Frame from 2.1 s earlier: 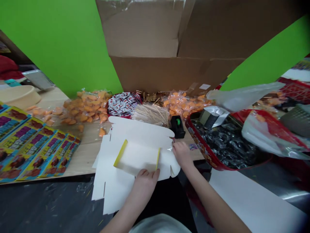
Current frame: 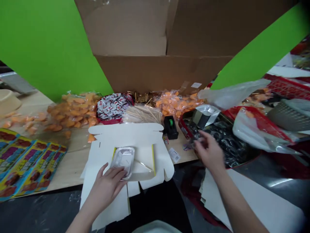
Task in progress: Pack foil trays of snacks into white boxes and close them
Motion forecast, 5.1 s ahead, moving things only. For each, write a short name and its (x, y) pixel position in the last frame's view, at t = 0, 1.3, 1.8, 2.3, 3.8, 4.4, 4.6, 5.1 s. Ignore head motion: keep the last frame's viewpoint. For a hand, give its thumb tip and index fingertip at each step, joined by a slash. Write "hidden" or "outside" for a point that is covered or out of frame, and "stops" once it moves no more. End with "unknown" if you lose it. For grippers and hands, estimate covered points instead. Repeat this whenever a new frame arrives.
wrapped round black piece: (195, 140) (145, 167) stops
white and red sachet: hidden hidden hidden (116, 114) (94, 163) (125, 160) stops
small purple sachet: (187, 147) (187, 147) (187, 147) (187, 147) (187, 147) (170, 155) (163, 159) (143, 169)
left hand: (124, 181)/(127, 174) (107, 118)/(108, 118) (111, 111)/(111, 112) (118, 110)/(116, 112) (86, 161)/(86, 164) (117, 178)/(127, 164) (119, 185)/(133, 171) (132, 182)/(141, 174)

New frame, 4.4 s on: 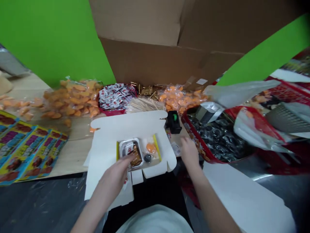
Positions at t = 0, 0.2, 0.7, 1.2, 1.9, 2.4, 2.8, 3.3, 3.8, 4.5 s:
white and yellow printed snack box: (138, 150) (138, 150) (138, 150) (138, 150) (138, 150) (138, 150) (138, 150) (138, 150) (145, 149) (147, 157)
wrapped orange piece: (151, 148) (151, 148) (151, 148) (151, 148) (151, 148) (151, 148) (151, 148) (151, 143) (154, 154) (154, 154)
white and red sachet: hidden hidden (145, 179) (152, 185) (175, 174) (191, 167) (183, 145) (185, 147) stops
small purple sachet: (172, 148) (165, 151) (148, 159) (135, 158) stops
wrapped orange piece: (93, 129) (93, 129) (93, 129) (89, 130) (83, 123) (92, 134) (108, 153) (133, 160) (135, 168) (135, 168)
left hand: (124, 167)/(134, 155) (125, 173)/(139, 161) (143, 171)/(151, 164) (91, 134)/(91, 131) (85, 122)/(86, 122) unknown
right hand: (182, 146)/(179, 141) (190, 143)/(186, 140) (150, 159)/(142, 152) (187, 151)/(187, 150) (153, 183)/(146, 179) (191, 173)/(190, 168) (172, 151)/(170, 144) (151, 147)/(154, 135) (165, 126)/(166, 133) (168, 164)/(169, 162)

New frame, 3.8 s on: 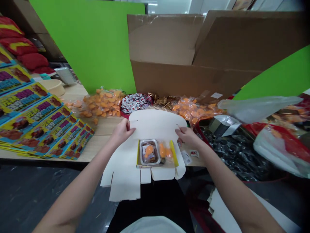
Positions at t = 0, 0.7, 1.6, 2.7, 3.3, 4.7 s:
white and yellow printed snack box: (156, 150) (157, 157) (157, 163) (151, 152) (151, 150) (154, 145)
left hand: (134, 128)/(131, 127) (140, 153)/(142, 146) (140, 178)/(142, 156) (140, 155)/(138, 147) (138, 151)/(128, 136) (143, 151)/(154, 142)
right hand: (176, 130)/(177, 137) (177, 166)/(178, 166) (177, 169)/(172, 152) (175, 133)/(171, 132) (173, 153)/(171, 141) (193, 138)/(194, 135)

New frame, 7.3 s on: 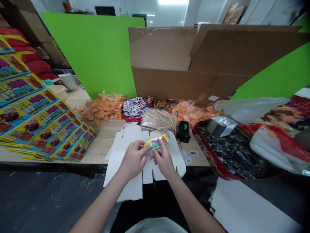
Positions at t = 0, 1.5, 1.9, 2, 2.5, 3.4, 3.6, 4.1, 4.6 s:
white and yellow printed snack box: (154, 146) hidden outside outside hidden hidden hidden hidden hidden
white and yellow printed snack box: hidden (138, 142) (138, 142) (138, 142) (138, 142) (143, 157) (142, 157) (140, 159) (143, 158)

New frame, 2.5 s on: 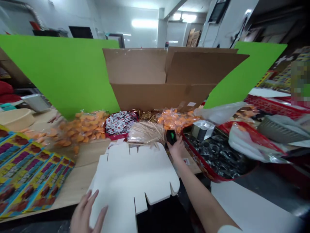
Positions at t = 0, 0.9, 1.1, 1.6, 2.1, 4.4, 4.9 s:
white and yellow printed snack box: (133, 178) (134, 183) (131, 183) (129, 186) (134, 180) (134, 209) (151, 191)
left hand: (106, 205)/(99, 187) (95, 206)/(96, 197) (97, 209)/(98, 200) (98, 199)/(95, 192) (110, 201)/(106, 190) unknown
right hand: (170, 142)/(181, 136) (168, 196)/(159, 185) (166, 196)/(160, 190) (161, 178)/(160, 180) (154, 136)/(155, 135) (132, 157)/(131, 156) unknown

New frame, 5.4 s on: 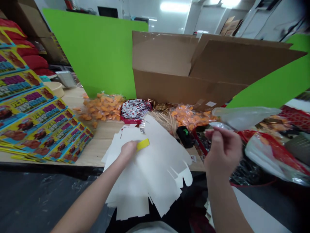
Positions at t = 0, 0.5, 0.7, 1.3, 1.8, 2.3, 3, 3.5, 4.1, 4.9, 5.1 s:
white and yellow printed snack box: (153, 165) (159, 158) (157, 159) (149, 163) (147, 169) (146, 172) (151, 158) (149, 155) (143, 150) (138, 163) (138, 163)
left hand: (139, 148)/(137, 147) (140, 149)/(138, 146) (141, 147)/(138, 144) (141, 184)/(142, 181) (137, 199)/(138, 195) (139, 215)/(143, 204) (149, 181)/(148, 174) (150, 176)/(147, 179) (146, 170)/(146, 170) (140, 180)/(146, 176) (139, 180)/(148, 177)
right hand: (205, 134)/(199, 124) (144, 141)/(144, 141) (143, 140)/(143, 140) (164, 198)/(158, 191) (167, 175)/(160, 186) (167, 190)/(163, 188) (166, 176)/(166, 174) (156, 175)/(154, 174) (172, 185)/(166, 174) (179, 139)/(178, 140) (173, 132)/(174, 135)

